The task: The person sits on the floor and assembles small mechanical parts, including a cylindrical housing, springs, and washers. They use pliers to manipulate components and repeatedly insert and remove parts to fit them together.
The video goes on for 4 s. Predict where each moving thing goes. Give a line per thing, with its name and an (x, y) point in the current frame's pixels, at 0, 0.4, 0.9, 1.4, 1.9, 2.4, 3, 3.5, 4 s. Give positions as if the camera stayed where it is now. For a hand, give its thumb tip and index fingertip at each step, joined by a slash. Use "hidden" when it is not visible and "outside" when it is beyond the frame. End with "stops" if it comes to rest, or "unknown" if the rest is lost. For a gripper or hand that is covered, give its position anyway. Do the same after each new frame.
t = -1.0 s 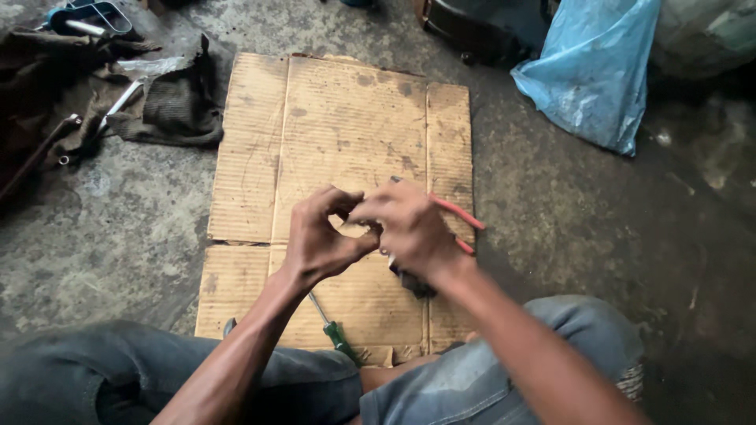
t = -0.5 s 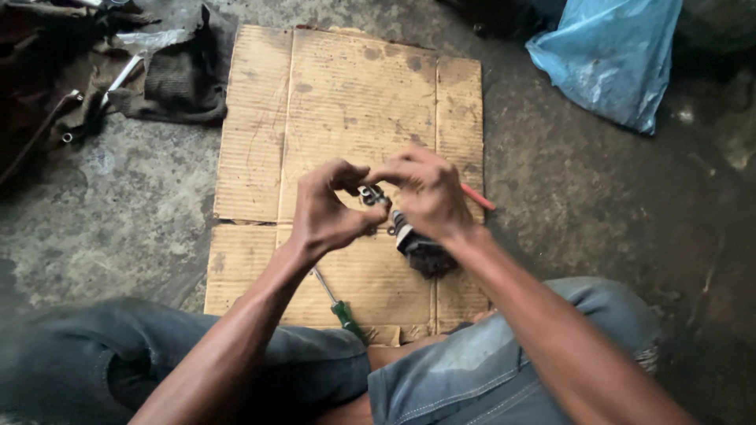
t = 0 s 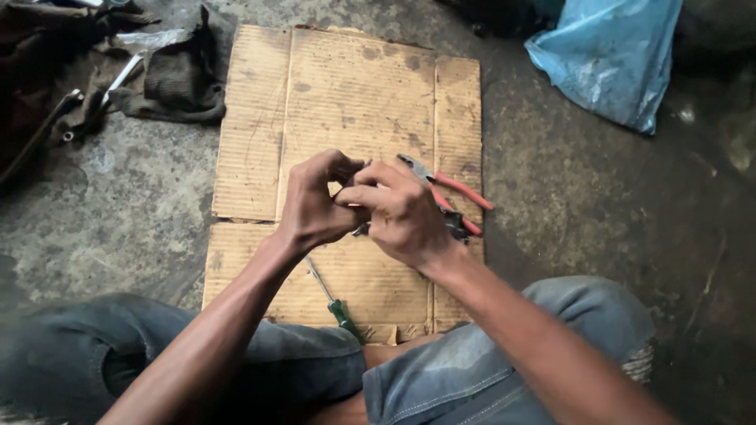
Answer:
small metal piston: (364, 183) (360, 177) (367, 186) (374, 194) (351, 163) (354, 176) (360, 178) (349, 181) (337, 185)
brown sandpaper piece: hidden (422, 158) (413, 162) (403, 166) (392, 171) hidden hidden hidden (415, 156)
left hand: (368, 199)/(358, 171) (365, 194)/(357, 156) (369, 210)/(359, 171) (375, 206)/(360, 163) (334, 164)/(363, 153) (344, 166)/(375, 172) (347, 170)/(372, 168) (344, 168)/(372, 169) (325, 162)/(351, 166)
right hand: (382, 189)/(357, 187) (424, 152)/(411, 143) (377, 192)/(356, 190) (376, 178)/(353, 170) (400, 159)/(388, 147) (389, 186)/(357, 192) (386, 191)/(361, 191) (371, 202)/(349, 203) (412, 147)/(394, 143)

